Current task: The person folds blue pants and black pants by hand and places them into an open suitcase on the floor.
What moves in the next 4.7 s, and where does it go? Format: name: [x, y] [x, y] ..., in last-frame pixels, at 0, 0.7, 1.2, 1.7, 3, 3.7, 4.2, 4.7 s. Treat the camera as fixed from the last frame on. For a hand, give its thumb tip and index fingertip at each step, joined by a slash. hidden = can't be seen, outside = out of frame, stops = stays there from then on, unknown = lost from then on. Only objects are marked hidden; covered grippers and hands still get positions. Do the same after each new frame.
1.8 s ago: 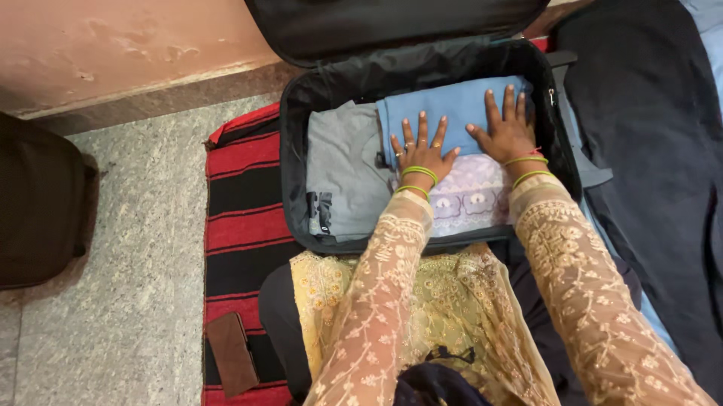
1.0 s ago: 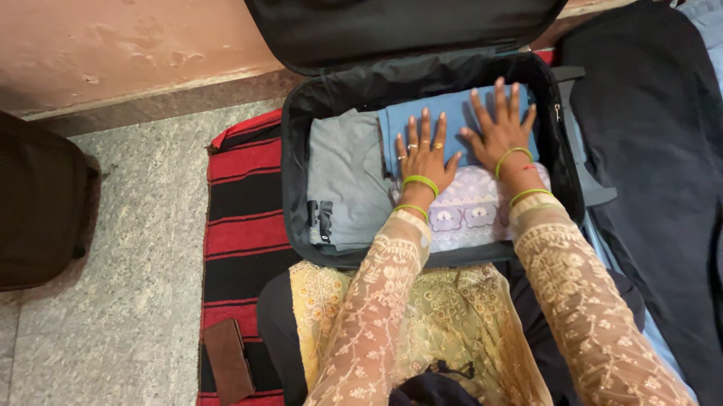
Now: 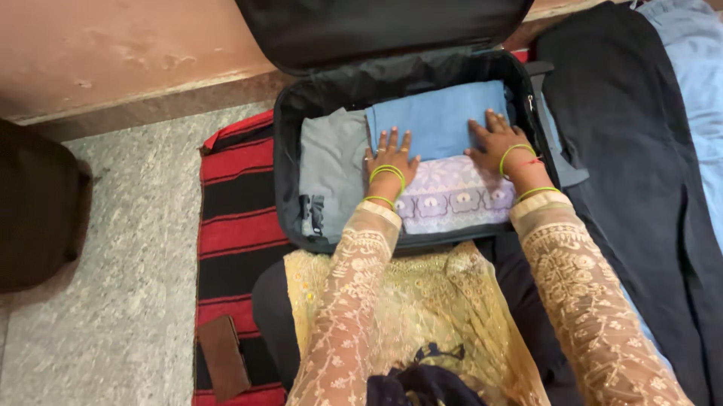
black pants: [633, 175] [633, 175] [633, 175] [633, 175] [636, 186] [630, 194] [628, 223] [704, 232]
left hand: [419, 160]/[408, 132] [432, 179]/[413, 153] [435, 196]/[413, 172] [433, 224]/[436, 186] [453, 237]/[439, 204] [451, 240]/[438, 208] [449, 242]/[438, 215] [445, 232]/[445, 209]
right hand: [467, 152]/[473, 120] [485, 164]/[505, 137] [457, 185]/[480, 156] [458, 215]/[471, 187] [663, 194]/[701, 201] [672, 193]/[696, 191] [696, 247]/[683, 220] [677, 231]/[702, 206]

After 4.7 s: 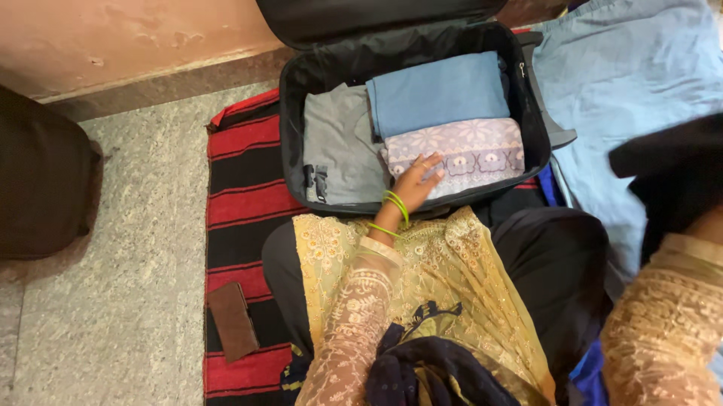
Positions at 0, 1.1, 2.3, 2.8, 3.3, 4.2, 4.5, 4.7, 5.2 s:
black pants: [683, 180] [449, 240] [455, 125] [465, 135] [430, 147] [429, 154] [430, 154] [434, 152] [437, 153]
left hand: [440, 175]/[441, 157] [393, 159]/[401, 147] [409, 134]/[404, 135] [435, 138]/[420, 127] [382, 121]/[365, 106] [405, 198]/[383, 194] [407, 197]/[398, 193] [416, 195]/[409, 198] [413, 159]/[409, 163]
right hand: [649, 158]/[672, 137] [471, 174]/[471, 166] [485, 176]/[489, 153] [501, 218]/[507, 196] [429, 217]/[429, 203] [441, 209]/[448, 201] [440, 212]/[443, 202] [432, 227]/[424, 219] [502, 218]/[515, 197]

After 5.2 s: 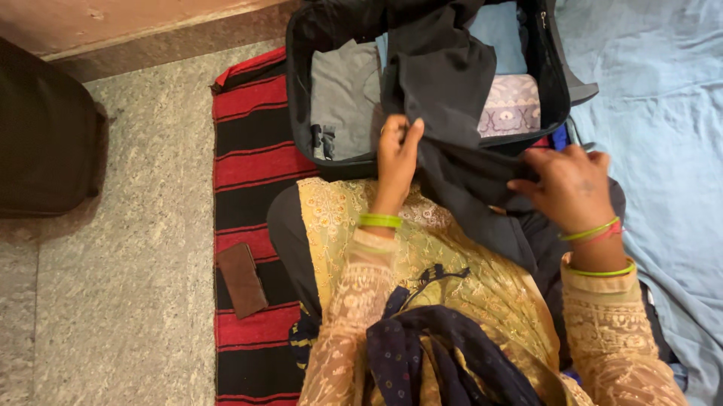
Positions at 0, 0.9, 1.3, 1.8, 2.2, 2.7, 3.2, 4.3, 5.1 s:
black pants: [446, 113] [470, 79] [469, 80] [441, 86] [511, 44] [456, 59] [440, 75] [442, 65] [439, 74]
left hand: [420, 120]/[416, 125] [446, 46]/[445, 55] [448, 49]/[446, 59] [400, 117]/[405, 120] outside/[476, 2] [395, 99]/[394, 92] [393, 134]/[425, 132] [387, 147]/[425, 139] [413, 157]/[432, 146]
right hand: [513, 184]/[528, 162] [550, 154]/[566, 141] [490, 167]/[508, 152] [621, 221]/[621, 213] unknown

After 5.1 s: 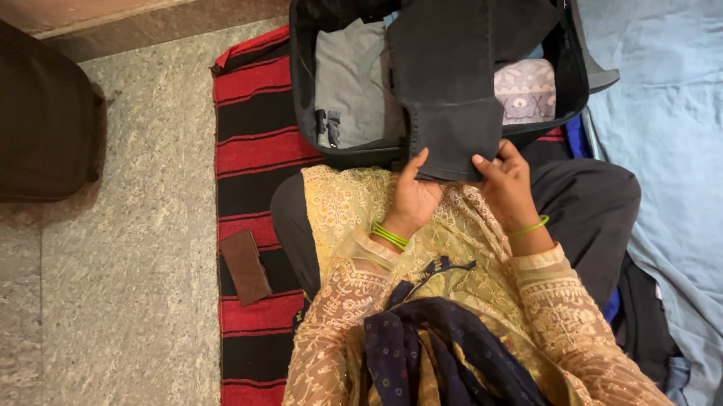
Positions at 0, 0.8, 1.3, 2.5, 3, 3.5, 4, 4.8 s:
left hand: [422, 150]/[443, 139] [422, 179]/[393, 139] [434, 192]/[437, 179] [448, 200]/[452, 190] [443, 200]/[446, 186] [447, 204]/[449, 189] [446, 209]/[447, 195] [447, 210]/[448, 197]
right hand: [480, 158]/[482, 147] [490, 192]/[502, 159] [534, 56]/[533, 53] [517, 30]/[520, 37] [504, 86]/[509, 66] [504, 160]/[524, 128] [489, 175]/[482, 170] [490, 176]/[483, 171]

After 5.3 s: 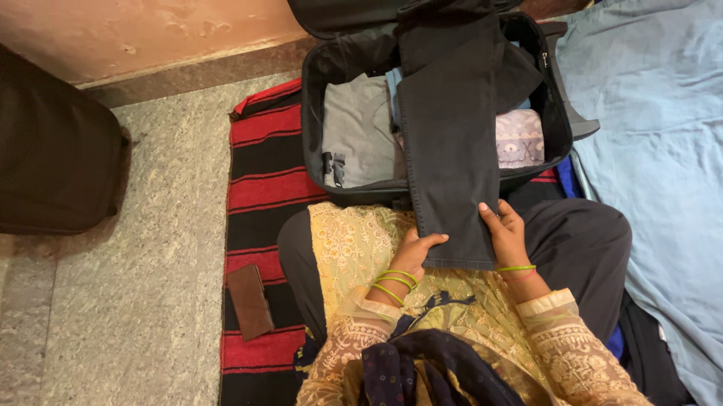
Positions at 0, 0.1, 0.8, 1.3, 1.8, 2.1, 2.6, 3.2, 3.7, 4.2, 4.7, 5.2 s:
left hand: [445, 237]/[444, 225] [445, 237]/[445, 225] [444, 237]/[445, 226] [444, 237]/[444, 225] [444, 237]/[444, 227] [445, 238]/[445, 227] [445, 238]/[445, 226] [438, 227]/[430, 216] [412, 223]/[427, 197] [408, 203]/[416, 192] [431, 190]/[418, 196] [434, 198]/[425, 189]
right hand: [483, 206]/[477, 202] [483, 206]/[477, 202] [483, 206]/[477, 201] [483, 206]/[477, 202] [483, 207]/[477, 202] [483, 207]/[477, 202] [483, 207]/[477, 202] [467, 227]/[474, 197] [508, 220]/[491, 199] [505, 204]/[491, 186] [505, 191]/[507, 176] [491, 190]/[502, 170]

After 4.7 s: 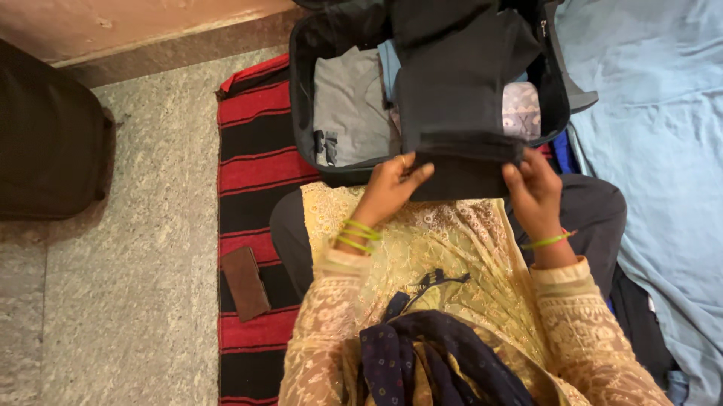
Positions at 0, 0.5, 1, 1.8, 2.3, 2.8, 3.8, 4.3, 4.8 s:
left hand: [429, 170]/[416, 176] [432, 178]/[423, 169] [428, 170]/[415, 150] [435, 154]/[425, 143] [460, 179]/[451, 168] [462, 220]/[460, 195] [472, 203]/[472, 176] [465, 207]/[470, 191] [452, 224]/[462, 218]
right hand: [505, 170]/[508, 154] [490, 170]/[503, 148] [487, 163]/[499, 138] [487, 148]/[495, 140] [485, 178]/[480, 145] [482, 217]/[479, 197] [503, 187]/[505, 183] [501, 206]/[504, 200] [506, 232]/[504, 221]

